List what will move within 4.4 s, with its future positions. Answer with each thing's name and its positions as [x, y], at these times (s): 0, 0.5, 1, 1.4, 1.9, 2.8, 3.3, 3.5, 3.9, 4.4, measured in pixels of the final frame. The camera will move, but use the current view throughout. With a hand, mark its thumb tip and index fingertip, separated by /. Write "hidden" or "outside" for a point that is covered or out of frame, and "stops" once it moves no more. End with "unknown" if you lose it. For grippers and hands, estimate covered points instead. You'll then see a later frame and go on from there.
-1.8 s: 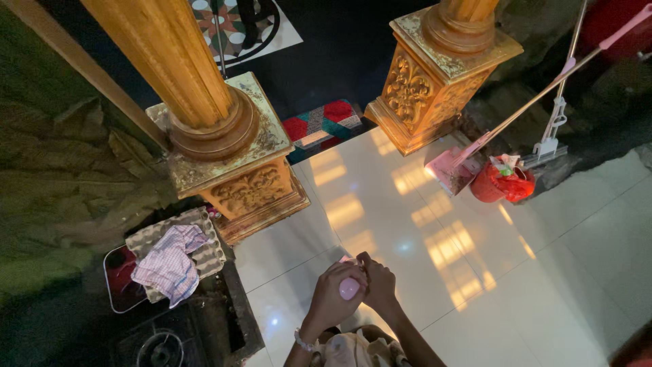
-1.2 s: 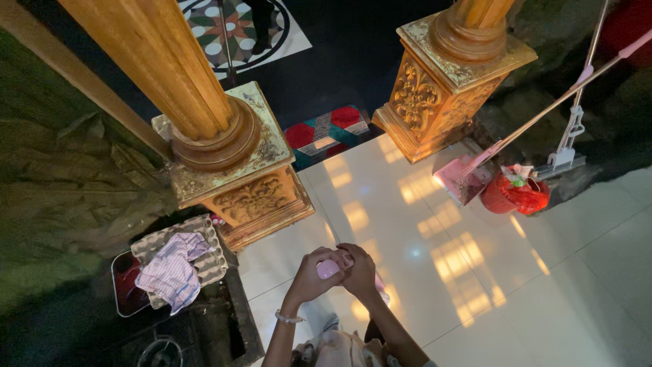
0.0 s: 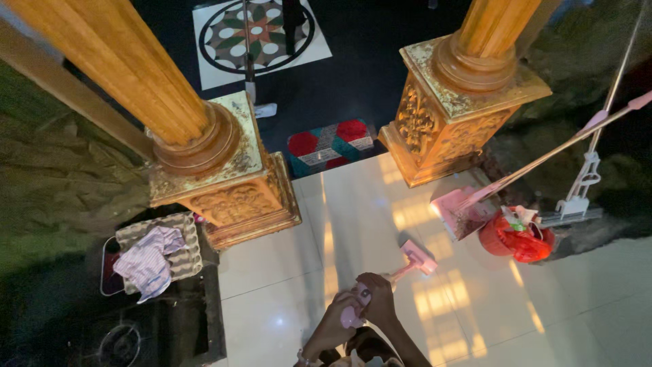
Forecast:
pink stick vacuum cleaner: [365, 295] [339, 357] outside outside outside outside outside outside outside outside
left hand: [355, 325]/[359, 313] outside outside outside outside outside outside outside outside outside
right hand: [359, 302]/[360, 279] outside/[331, 342] outside outside outside outside outside outside outside outside

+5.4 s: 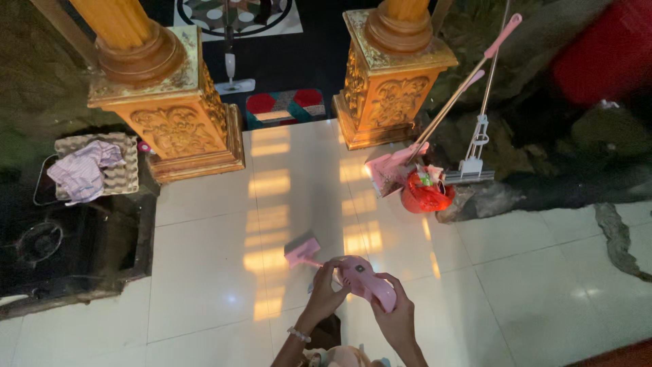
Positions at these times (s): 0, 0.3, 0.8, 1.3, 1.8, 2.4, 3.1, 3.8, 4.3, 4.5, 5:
pink stick vacuum cleaner: [352, 270] [334, 230] [325, 216] [374, 234] [465, 246] [425, 223] [291, 226] [304, 237] [427, 244] [467, 254] [443, 263]
left hand: [349, 282]/[345, 265] [350, 250]/[338, 218] [346, 227]/[333, 205] [400, 243]/[380, 219] [494, 254]/[474, 230] [459, 228]/[433, 208] [316, 227]/[292, 211] [328, 239]/[309, 222] [463, 246]/[445, 224] [490, 257]/[479, 238] [485, 249]/[485, 252]
right hand: [372, 294]/[380, 272] [350, 246]/[352, 226] [346, 229]/[336, 204] [416, 245]/[395, 228] [513, 250]/[496, 234] [464, 215]/[462, 193] [326, 218]/[309, 204] [347, 232]/[333, 221] [477, 239]/[473, 221] [509, 250]/[501, 230] [503, 244]/[496, 227]

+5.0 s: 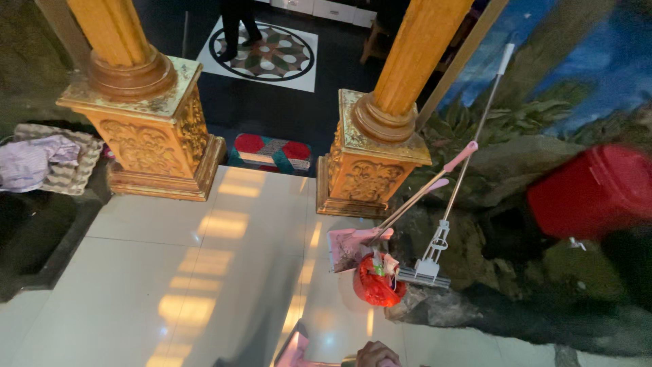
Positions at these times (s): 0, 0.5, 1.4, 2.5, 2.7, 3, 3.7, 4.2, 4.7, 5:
pink stick vacuum cleaner: [351, 362] [323, 317] [153, 260] [355, 263] [363, 279] [349, 240] [190, 186] [133, 181] [114, 156] [110, 143]
left hand: [397, 360]/[397, 363] [342, 319]/[335, 306] [179, 261]/[169, 251] [377, 270]/[370, 253] [388, 292]/[385, 272] [371, 251]/[366, 233] [217, 191]/[205, 181] [155, 184]/[150, 178] [140, 164]/[130, 154] [138, 157]/[125, 144]
right hand: [418, 359]/[417, 336] [364, 304]/[371, 288] [197, 263]/[174, 248] [402, 278]/[396, 260] [412, 305]/[405, 280] [392, 248]/[386, 232] [235, 186]/[213, 178] [174, 189]/[156, 174] [144, 155]/[127, 143] [139, 142]/[123, 130]

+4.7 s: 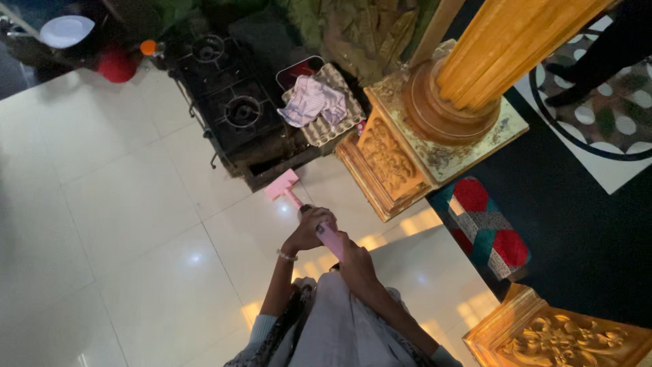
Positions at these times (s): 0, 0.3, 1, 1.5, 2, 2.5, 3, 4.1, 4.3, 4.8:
pink stick vacuum cleaner: [319, 225] [328, 208] [348, 244] [302, 331] outside outside outside [329, 301] [359, 294] [419, 278]
left hand: [332, 241]/[333, 228] [336, 232]/[339, 212] [350, 268]/[362, 250] [289, 355]/[307, 348] outside outside outside [319, 311]/[341, 296] [343, 302]/[363, 279] [360, 278]/[364, 272]
right hand: [341, 256]/[338, 232] [348, 239]/[347, 214] [353, 270]/[365, 245] [281, 366]/[303, 350] outside outside outside [302, 313]/[323, 302] [334, 309]/[350, 291] [396, 296]/[412, 277]

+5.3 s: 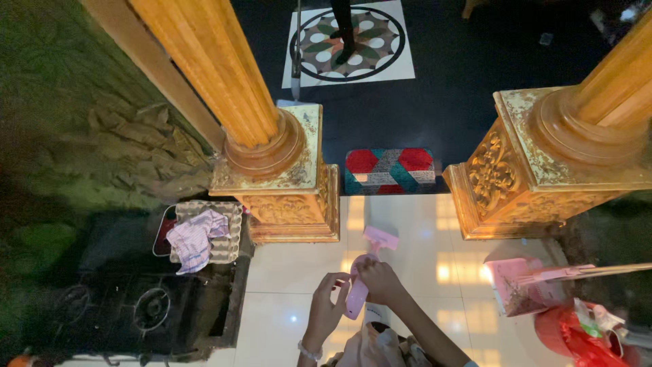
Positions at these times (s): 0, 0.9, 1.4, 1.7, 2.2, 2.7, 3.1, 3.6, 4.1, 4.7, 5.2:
pink stick vacuum cleaner: [364, 267] outside outside outside outside outside outside outside outside outside outside
left hand: [346, 286]/[347, 279] outside outside outside outside outside outside outside outside outside outside
right hand: [364, 290]/[362, 270] outside outside outside outside outside outside outside outside outside outside

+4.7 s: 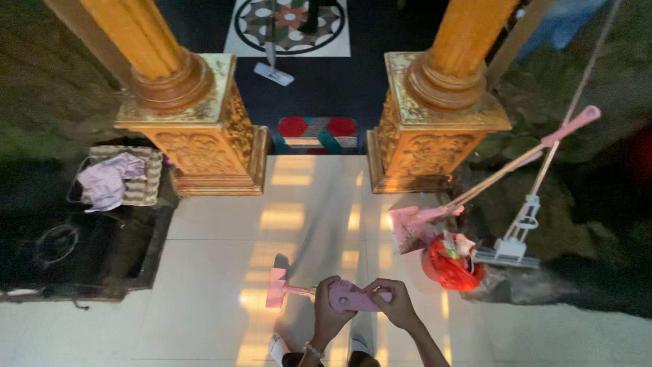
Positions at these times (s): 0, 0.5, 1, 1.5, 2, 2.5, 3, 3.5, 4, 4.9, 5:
pink stick vacuum cleaner: [335, 296] [213, 303] [151, 316] [149, 289] [72, 313] outside outside outside outside [228, 317] [225, 312]
left hand: [360, 308]/[339, 278] [241, 311]/[209, 292] [181, 313]/[146, 302] [162, 283]/[132, 274] [94, 313]/[79, 294] outside outside outside outside [237, 345]/[246, 304] [236, 342]/[244, 299]
right hand: [371, 295]/[366, 293] [227, 297]/[226, 297] [159, 303]/[161, 299] [179, 250]/[181, 254] [109, 296]/[108, 290] outside outside outside outside [217, 348]/[231, 334] [215, 344]/[227, 330]

